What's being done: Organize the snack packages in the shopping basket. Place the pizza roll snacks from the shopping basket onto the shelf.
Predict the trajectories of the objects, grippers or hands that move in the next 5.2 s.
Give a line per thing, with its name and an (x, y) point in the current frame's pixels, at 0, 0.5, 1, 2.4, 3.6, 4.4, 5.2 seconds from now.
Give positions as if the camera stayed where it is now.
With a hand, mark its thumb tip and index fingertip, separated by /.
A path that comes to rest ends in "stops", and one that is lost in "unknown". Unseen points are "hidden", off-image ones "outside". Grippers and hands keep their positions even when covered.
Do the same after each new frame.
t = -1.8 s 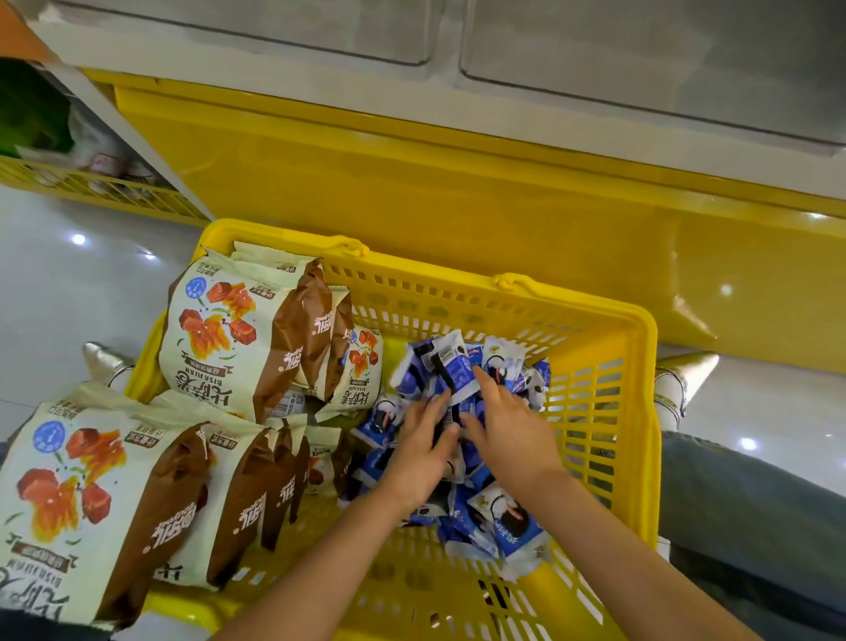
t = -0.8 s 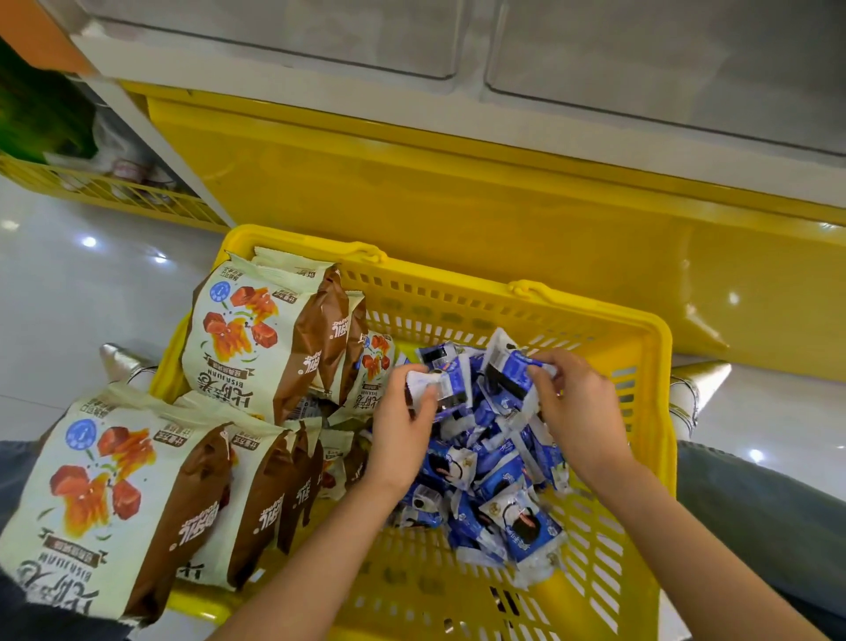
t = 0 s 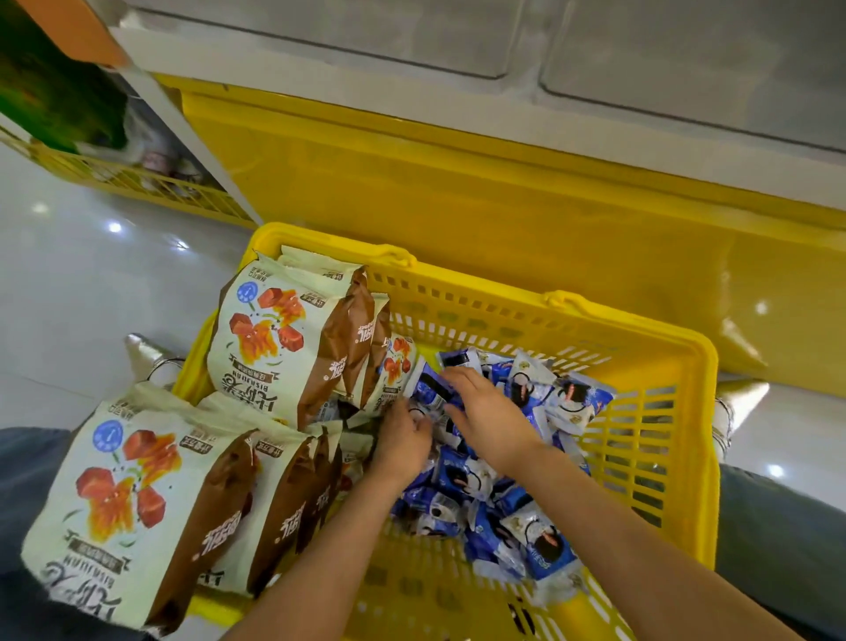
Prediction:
cream and brown pizza roll bag: (280, 337) (280, 337) (280, 337) (280, 337) (280, 337) (267, 322) (414, 363)
cream and brown pizza roll bag: (139, 505) (139, 505) (139, 505) (139, 505) (139, 505) (139, 520) (189, 444)
bunch of small blue snack packets: (496, 463) (498, 470) (500, 466) (493, 460) (507, 365) stops
left hand: (425, 413)/(427, 407) (433, 428)/(416, 422) (438, 413)/(423, 396) (437, 394)/(434, 380) (151, 438)/(108, 368) (129, 471)/(120, 442) (138, 378)/(140, 348)
right hand: (443, 401)/(437, 364) (413, 417)/(437, 407) (491, 391)/(514, 369) (532, 409)/(557, 371) (426, 468)/(430, 412) (258, 348)/(301, 339) (460, 357)/(493, 301)

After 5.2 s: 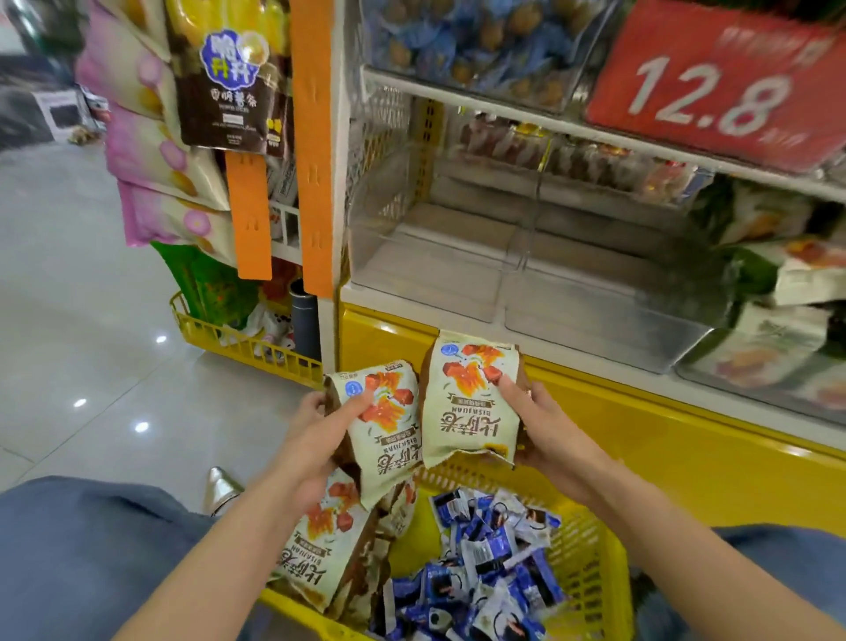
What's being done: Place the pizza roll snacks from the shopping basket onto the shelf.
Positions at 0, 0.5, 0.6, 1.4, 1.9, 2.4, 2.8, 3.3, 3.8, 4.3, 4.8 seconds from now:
cream and brown pizza roll bag: (471, 397) (553, 325) (589, 290) (564, 252) (573, 253) (573, 229) (561, 225) stops
cream and brown pizza roll bag: (378, 426) (442, 365) (446, 349) (473, 290) (494, 296) (493, 298) (491, 298) (491, 302) (594, 298) (634, 265) (625, 258)
left hand: (376, 391)/(357, 392) (438, 322)/(436, 328) (444, 304)/(440, 308) (457, 242)/(458, 251) (480, 245)/(479, 251) (477, 247)/(476, 253) (477, 249)/(479, 252) (481, 284)/(480, 275) (583, 300)/(558, 260) (579, 284)/(579, 289) (573, 290)/(573, 297)
right hand: (492, 378)/(494, 384) (579, 331)/(574, 317) (608, 277)/(621, 271) (561, 224)/(563, 207) (564, 259)/(582, 252) (558, 234)/(575, 228) (567, 219)/(580, 207) (527, 290)/(504, 310) (620, 275)/(630, 264) (631, 254)/(658, 223) (626, 241)/(634, 206)

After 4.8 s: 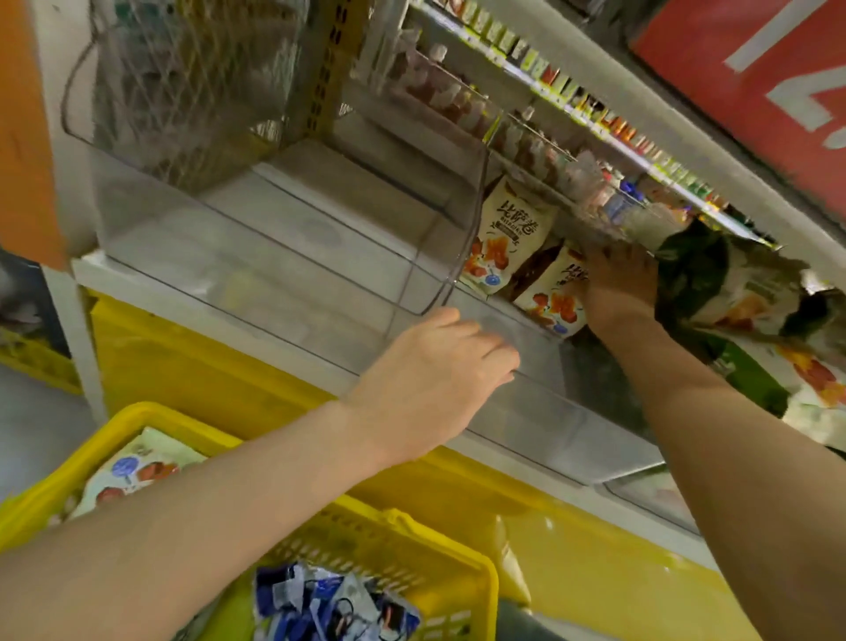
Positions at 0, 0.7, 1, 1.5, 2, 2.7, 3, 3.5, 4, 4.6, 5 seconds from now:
cream and brown pizza roll bag: (558, 291) (564, 283) (544, 340) stops
cream and brown pizza roll bag: hidden hidden hidden (120, 537) (120, 537) (120, 537) (120, 537) (126, 530) (141, 527) (146, 566) (184, 536)
left hand: (512, 369)/(505, 371) (514, 370)/(506, 373) (506, 395)/(517, 344) (0, 527)/(9, 491) outside outside outside outside outside outside outside
right hand: (573, 278)/(594, 234) (563, 301)/(583, 263) (535, 454)/(563, 384) outside/(240, 588) outside outside/(54, 628) outside/(94, 556) (119, 529)/(186, 532) (122, 514)/(209, 448) (186, 515)/(276, 472) (169, 560)/(215, 548)

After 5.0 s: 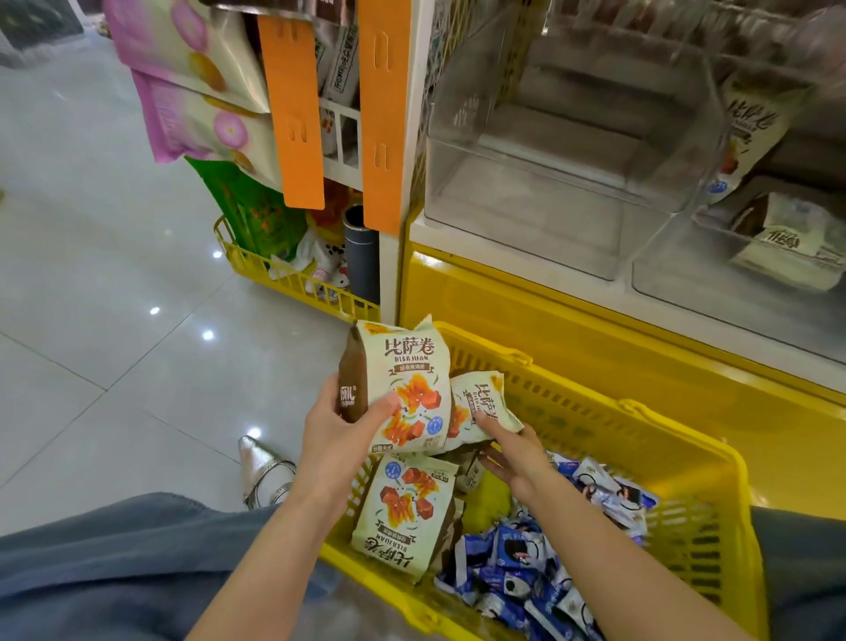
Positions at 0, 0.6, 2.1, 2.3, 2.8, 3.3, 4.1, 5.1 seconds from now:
cream and brown pizza roll bag: (791, 241) (791, 241) (791, 241) (779, 238) (817, 194) (807, 177) outside (840, 195)
cream and brown pizza roll bag: (397, 386) (553, 309) (702, 139) (712, 142) (705, 124) (702, 122) (786, 211) (734, 139)
cream and brown pizza roll bag: (476, 407) (723, 314) (781, 136) stops
left hand: (397, 396)/(375, 372) (542, 310)/(518, 287) (689, 141)/(659, 125) (697, 148)/(664, 133) (697, 127)/(664, 119) (694, 117)/(656, 115) (761, 229)/(732, 191) (723, 136)/(684, 127)
right hand: (474, 417)/(492, 419) (748, 321)/(762, 300) (798, 198)/(806, 186) (771, 255)/(781, 210) outside (801, 168)/(842, 109) outside outside

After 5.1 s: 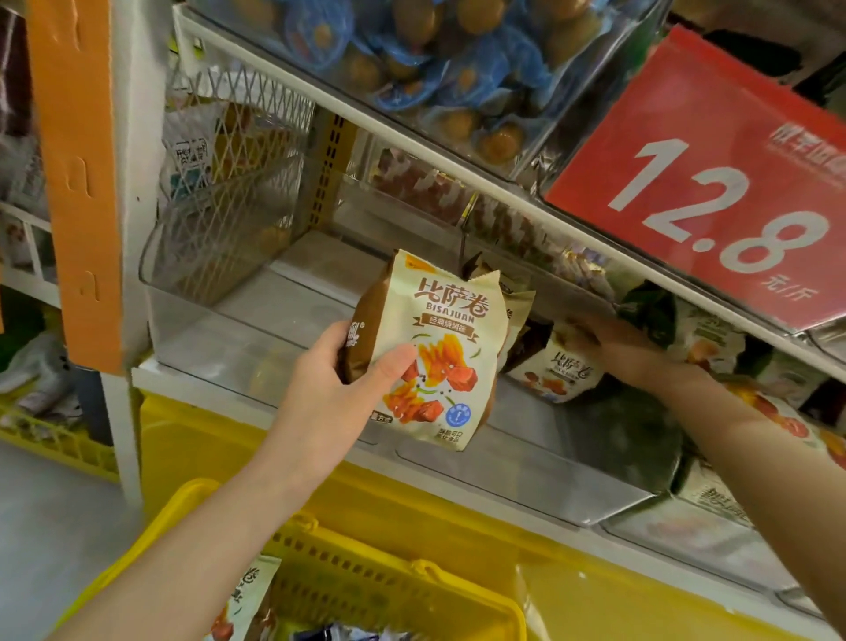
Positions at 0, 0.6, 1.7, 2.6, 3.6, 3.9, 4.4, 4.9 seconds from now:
cream and brown pizza roll bag: (558, 362) (544, 348) (588, 346) hidden hidden hidden hidden hidden
cream and brown pizza roll bag: (430, 350) (442, 363) (634, 412) (550, 360) stops
cream and brown pizza roll bag: (215, 611) (215, 611) (215, 611) (215, 611) (215, 611) (215, 611) outside outside
left hand: (416, 349)/(399, 323) (427, 358)/(410, 332) (546, 410)/(556, 346) (504, 440)/(496, 437) (332, 544)/(343, 514) outside/(42, 620) outside outside
right hand: (559, 336)/(557, 313) (568, 334)/(575, 293) (608, 409)/(666, 360) (541, 360)/(554, 305) (458, 601)/(442, 567) outside outside outside

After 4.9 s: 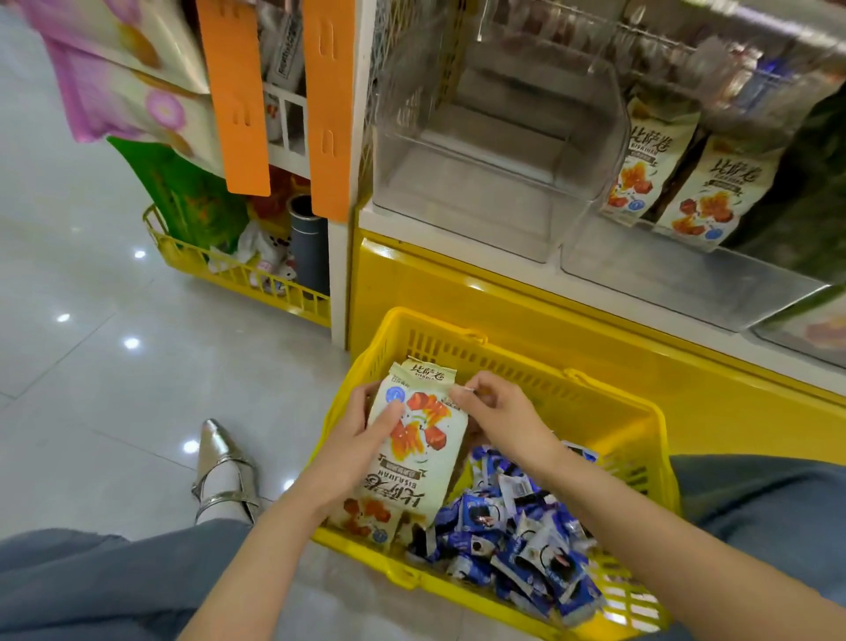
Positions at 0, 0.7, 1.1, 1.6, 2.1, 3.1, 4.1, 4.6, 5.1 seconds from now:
cream and brown pizza roll bag: (416, 443) (427, 457) (395, 398) (367, 386) (389, 390) (574, 223) (618, 208) (822, 212) (729, 220)
cream and brown pizza roll bag: (427, 374) (427, 374) (427, 374) (432, 397) (448, 390) (788, 145) (696, 161) stops
left hand: (404, 400)/(393, 379) (420, 463)/(416, 388) (400, 406)/(367, 380) (378, 398)/(352, 377) (401, 398)/(369, 375) (579, 250)/(537, 180) (627, 225)/(581, 165) (763, 231)/(774, 158) (679, 225)/(656, 236)
right hand: (448, 385)/(461, 406) (423, 463)/(420, 409) (420, 418)/(410, 402) (418, 392)/(429, 403) (434, 387)/(444, 379) (782, 150)/(845, 120) (717, 146)/(749, 107) outside (721, 214)/(757, 164)

